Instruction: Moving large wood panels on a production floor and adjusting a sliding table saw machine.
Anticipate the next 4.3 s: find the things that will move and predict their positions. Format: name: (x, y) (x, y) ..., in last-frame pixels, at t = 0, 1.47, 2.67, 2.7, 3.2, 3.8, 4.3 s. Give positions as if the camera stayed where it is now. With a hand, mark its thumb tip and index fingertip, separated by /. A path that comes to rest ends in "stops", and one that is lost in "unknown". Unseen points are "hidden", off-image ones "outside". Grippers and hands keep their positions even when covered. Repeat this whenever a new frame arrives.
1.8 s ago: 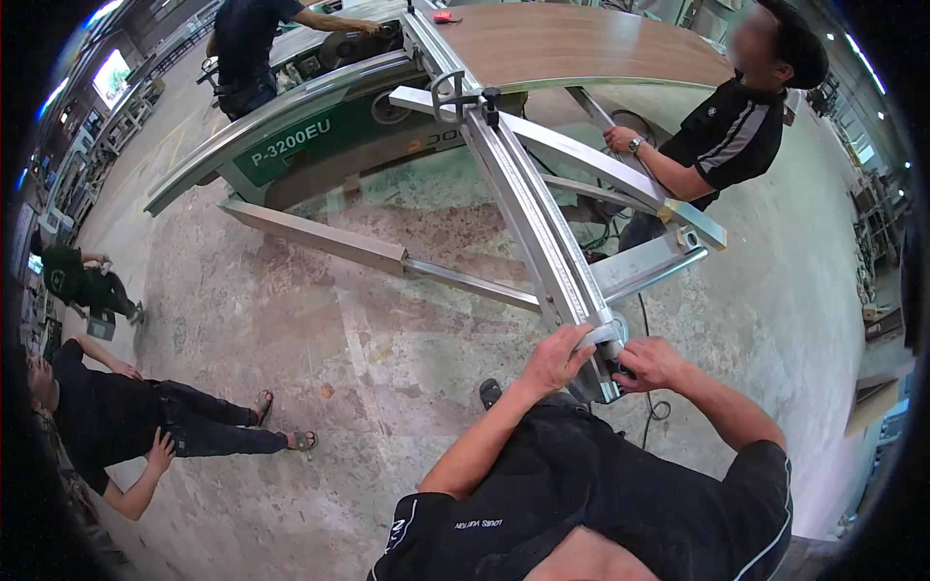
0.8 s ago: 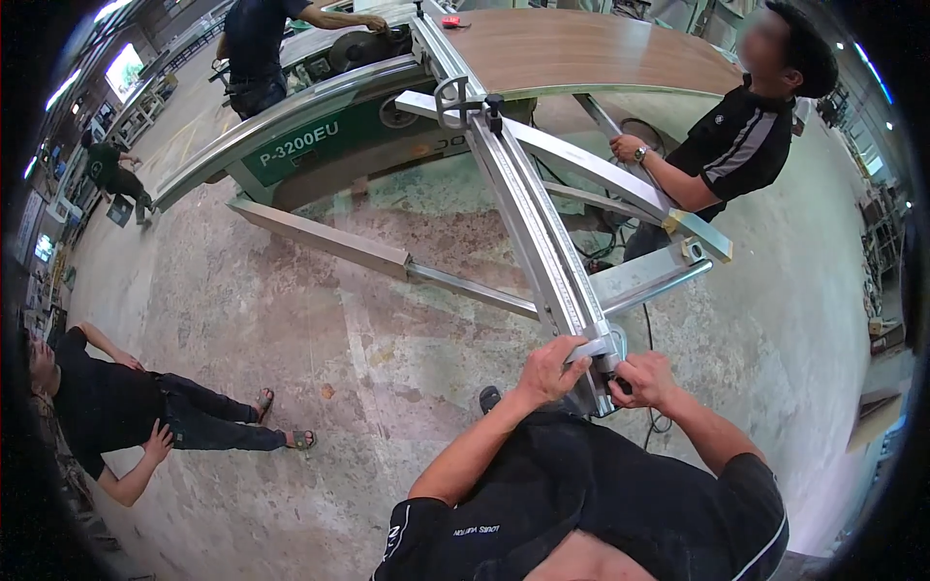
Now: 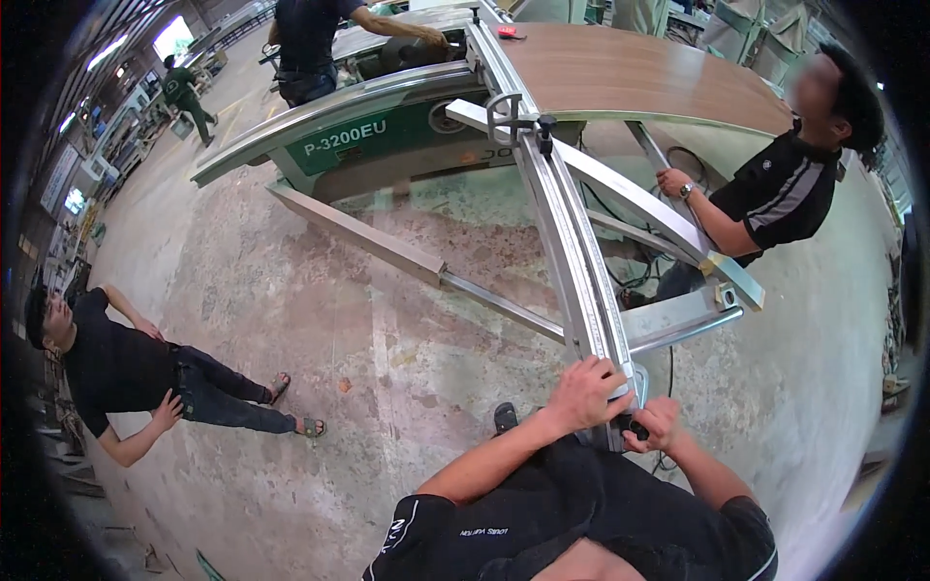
silver metal flip stop: (618, 391) (615, 393) (617, 392) (617, 391) (622, 396) (622, 378) (626, 370)
left hand: (629, 393)/(622, 380) (624, 393)/(623, 383) (625, 396)/(620, 378) (624, 396)/(619, 378) (625, 394)/(616, 381) (626, 384)/(613, 370) (626, 377)/(616, 362)

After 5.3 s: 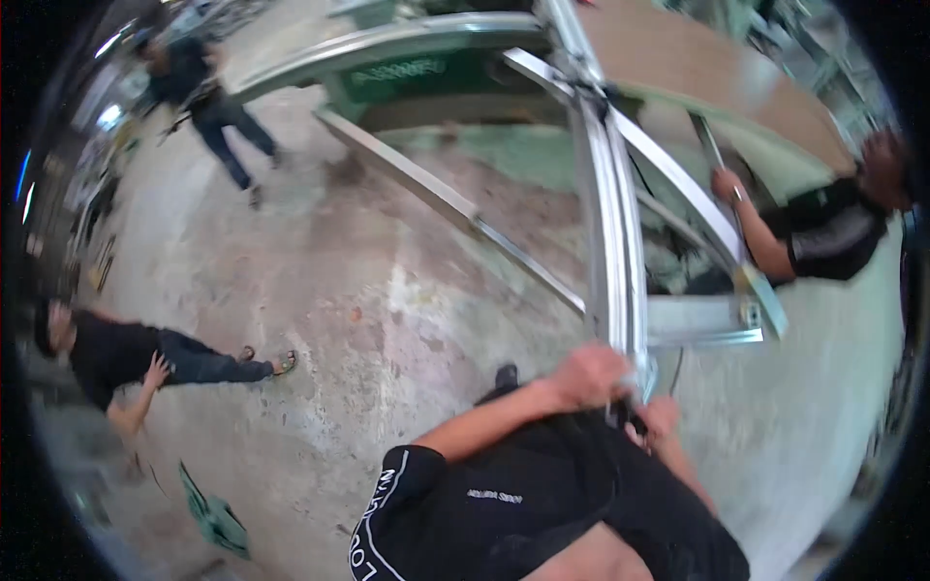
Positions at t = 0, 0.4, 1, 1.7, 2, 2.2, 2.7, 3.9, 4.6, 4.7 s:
silver metal flip stop: (622, 386) (615, 363) (598, 376) (646, 376) (650, 377) (651, 378) (649, 385) (660, 392) (649, 397) (646, 397)
left hand: (625, 387)/(628, 368) (594, 371)/(601, 352) (557, 375)/(574, 359) (616, 387)/(614, 371) (623, 392)/(627, 372) (621, 388)/(625, 374) (607, 366)/(616, 345) (561, 356)/(562, 353) (569, 370)/(568, 364) (572, 372)/(570, 370)
right hand: (626, 422)/(636, 410) (630, 414)/(645, 401) (624, 421)/(640, 409) (616, 438)/(663, 401) (643, 426)/(695, 388) (658, 402)/(702, 370) (691, 384)/(703, 363) (666, 378)/(671, 374) (649, 383)/(651, 378) (648, 383)/(649, 375)

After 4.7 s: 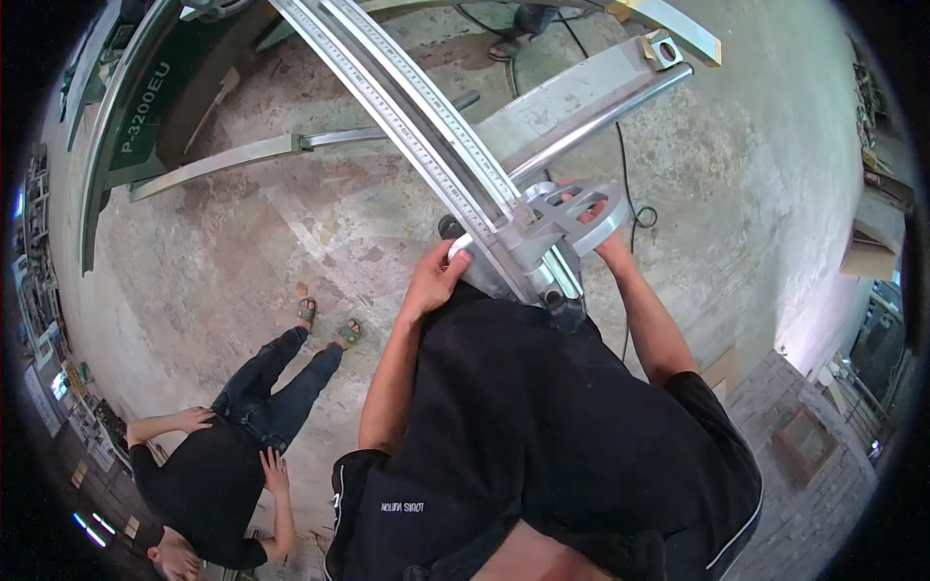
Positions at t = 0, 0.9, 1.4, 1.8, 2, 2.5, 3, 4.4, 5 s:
silver metal flip stop: (573, 218) (558, 245) (556, 252) (546, 264) (544, 269) (553, 258) (543, 248) (532, 170) (519, 191)
left hand: (465, 253)/(466, 244) (464, 256)/(464, 240) (458, 262)/(457, 242) (448, 272)/(453, 257) (446, 278)/(452, 266) (449, 275)/(453, 262) (447, 271)/(440, 252) (561, 282)/(526, 237) (560, 287)/(527, 281)
right hand: (565, 202)/(562, 190) (558, 209)/(555, 187) (553, 208)/(552, 189) (549, 213)/(549, 193) (550, 213)/(548, 199) (552, 208)/(560, 180) (543, 205)/(547, 188) (547, 182)/(548, 179) (553, 196)/(546, 177)

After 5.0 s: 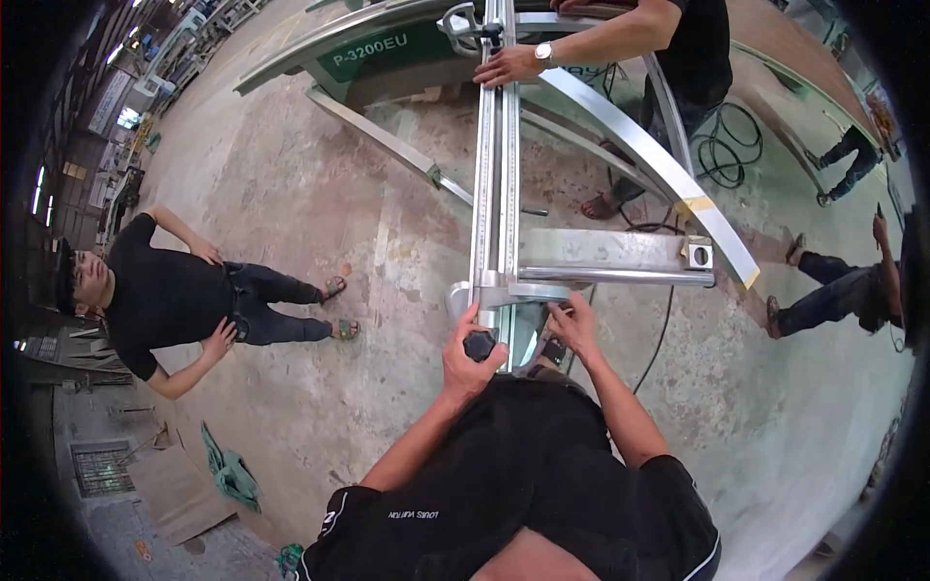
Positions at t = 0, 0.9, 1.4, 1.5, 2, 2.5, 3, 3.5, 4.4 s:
silver metal flip stop: (529, 292) (532, 300) (480, 289) (474, 291) (464, 292) (527, 291) (532, 291) (528, 291) (513, 289)
left hand: (500, 349)/(482, 329) (502, 341)/(508, 331) (490, 338)/(487, 321) (481, 350)/(470, 327) (505, 339)/(495, 326) (496, 332)/(491, 318) (496, 334)/(497, 321) (501, 330)/(494, 337) (485, 326)/(480, 334)
right hand: (549, 313)/(554, 297) (547, 300)/(553, 296) (501, 300)/(501, 279) (496, 309)/(485, 278) (488, 303)/(474, 276) (553, 302)/(554, 286) (554, 299)/(553, 293) (552, 303)/(550, 292) (536, 299)/(542, 290)

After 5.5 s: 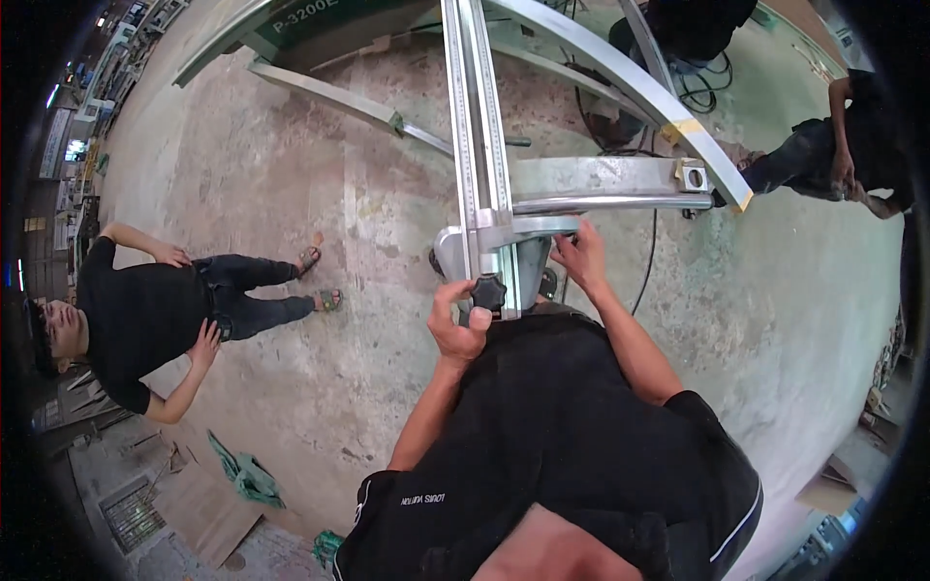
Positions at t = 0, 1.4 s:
silver metal flip stop: (535, 228) (509, 225)
black star knob: (488, 293) (477, 260)
left hand: (481, 306)/(463, 283) (333, 206)/(336, 200)
right hand: (555, 238)/(560, 224) (467, 254)/(477, 249)

